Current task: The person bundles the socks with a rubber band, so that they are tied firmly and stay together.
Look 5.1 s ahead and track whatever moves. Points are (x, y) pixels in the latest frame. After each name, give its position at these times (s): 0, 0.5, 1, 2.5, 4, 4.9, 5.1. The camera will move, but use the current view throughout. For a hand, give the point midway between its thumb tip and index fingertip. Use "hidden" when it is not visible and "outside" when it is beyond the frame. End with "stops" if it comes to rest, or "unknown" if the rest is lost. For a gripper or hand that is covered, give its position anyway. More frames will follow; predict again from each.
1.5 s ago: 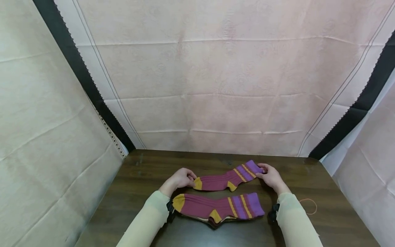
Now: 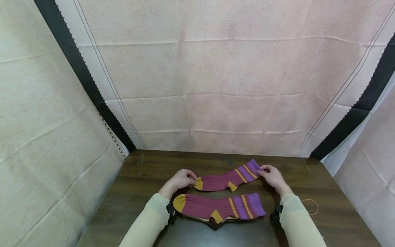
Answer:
maroon sock with purple cuff and yellow toe: (229, 180) (228, 179) (227, 179) (218, 191) (220, 206) stops
left hand: (196, 182) (195, 179) (193, 176) (176, 174) (181, 190) (180, 197) (179, 197)
right hand: (257, 171) (258, 172) (258, 171) (258, 183) (261, 196) (256, 200) (256, 198)

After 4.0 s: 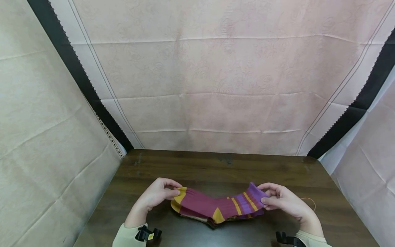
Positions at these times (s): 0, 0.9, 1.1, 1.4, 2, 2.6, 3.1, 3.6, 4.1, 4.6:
maroon sock with purple cuff and yellow toe: (218, 206) (218, 206) (218, 206) (218, 206) (217, 206) (217, 207) (204, 203) (206, 203) (207, 204) (209, 204)
stack of socks: (213, 221) (213, 221) (213, 221) (213, 221) (213, 221) (213, 221) (203, 204) (204, 204) (206, 206) (209, 208)
left hand: (179, 190) (178, 196) (177, 197) (176, 197) (174, 199) (184, 186) (243, 212) (240, 215) stops
right hand: (259, 195) (254, 200) (254, 197) (253, 197) (254, 198) (253, 200) (253, 200) (251, 203) (251, 201) (261, 200)

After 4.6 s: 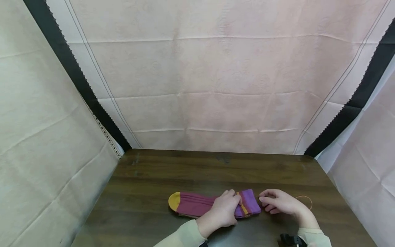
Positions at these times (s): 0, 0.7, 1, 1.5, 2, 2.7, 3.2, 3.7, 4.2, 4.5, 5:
maroon sock with purple cuff and yellow toe: (207, 203) (208, 204) (204, 201) (206, 202) (199, 199) (199, 199) (200, 199) (199, 199) (199, 199) (199, 199) (193, 197)
stack of socks: (206, 206) (206, 207) (203, 205) (205, 205) (197, 202) (197, 201) (198, 202) (198, 202) (198, 202) (198, 202) (206, 203)
orange rubber band: (304, 202) (304, 202) (304, 202) (299, 201) (288, 200) (270, 197) (258, 200) (241, 196) (235, 198) (234, 198) (229, 190)
left hand: (236, 215) (234, 208) (231, 206) (230, 207) (231, 201) (230, 201) (230, 201) (230, 203) (233, 198) (231, 201) (225, 188)
right hand: (259, 198) (288, 197) (298, 204) (296, 208) (287, 202) (271, 197) (254, 199) (238, 194) (231, 196) (231, 197) (234, 187)

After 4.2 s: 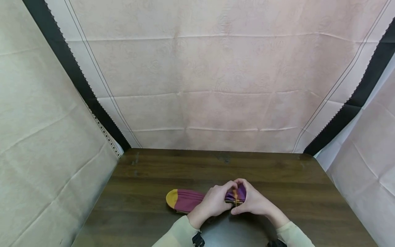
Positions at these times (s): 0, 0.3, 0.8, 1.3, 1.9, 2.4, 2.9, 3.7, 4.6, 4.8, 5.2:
maroon sock with purple cuff and yellow toe: (200, 198) (200, 198) (194, 196) (191, 196) (191, 195) (189, 194) (189, 194) (194, 198) stops
stack of socks: (199, 201) (199, 201) (207, 202) (209, 199) (209, 198) (208, 197) (207, 197) (205, 202) stops
orange rubber band: (236, 197) (235, 197) (230, 189) (226, 186) (232, 184) (230, 182) (223, 178) (231, 195) (231, 196) stops
left hand: (234, 197) (231, 200) (226, 187) (220, 177) (217, 176) (213, 173) (213, 174) (227, 196) (227, 199) (227, 200) (228, 203)
right hand: (232, 195) (232, 196) (235, 186) (227, 192) (233, 182) (244, 181) (236, 180) (236, 186) (234, 188) (235, 189) (234, 195)

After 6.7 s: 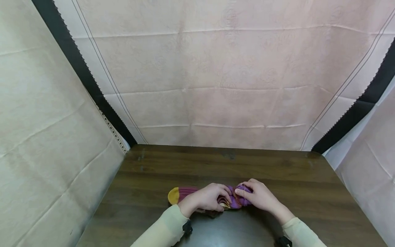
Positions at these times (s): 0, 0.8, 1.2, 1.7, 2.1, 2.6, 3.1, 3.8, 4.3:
right hand: (235, 191) (238, 193) (240, 196) (238, 201) (238, 200) (237, 197) (236, 196) (234, 195) (244, 188)

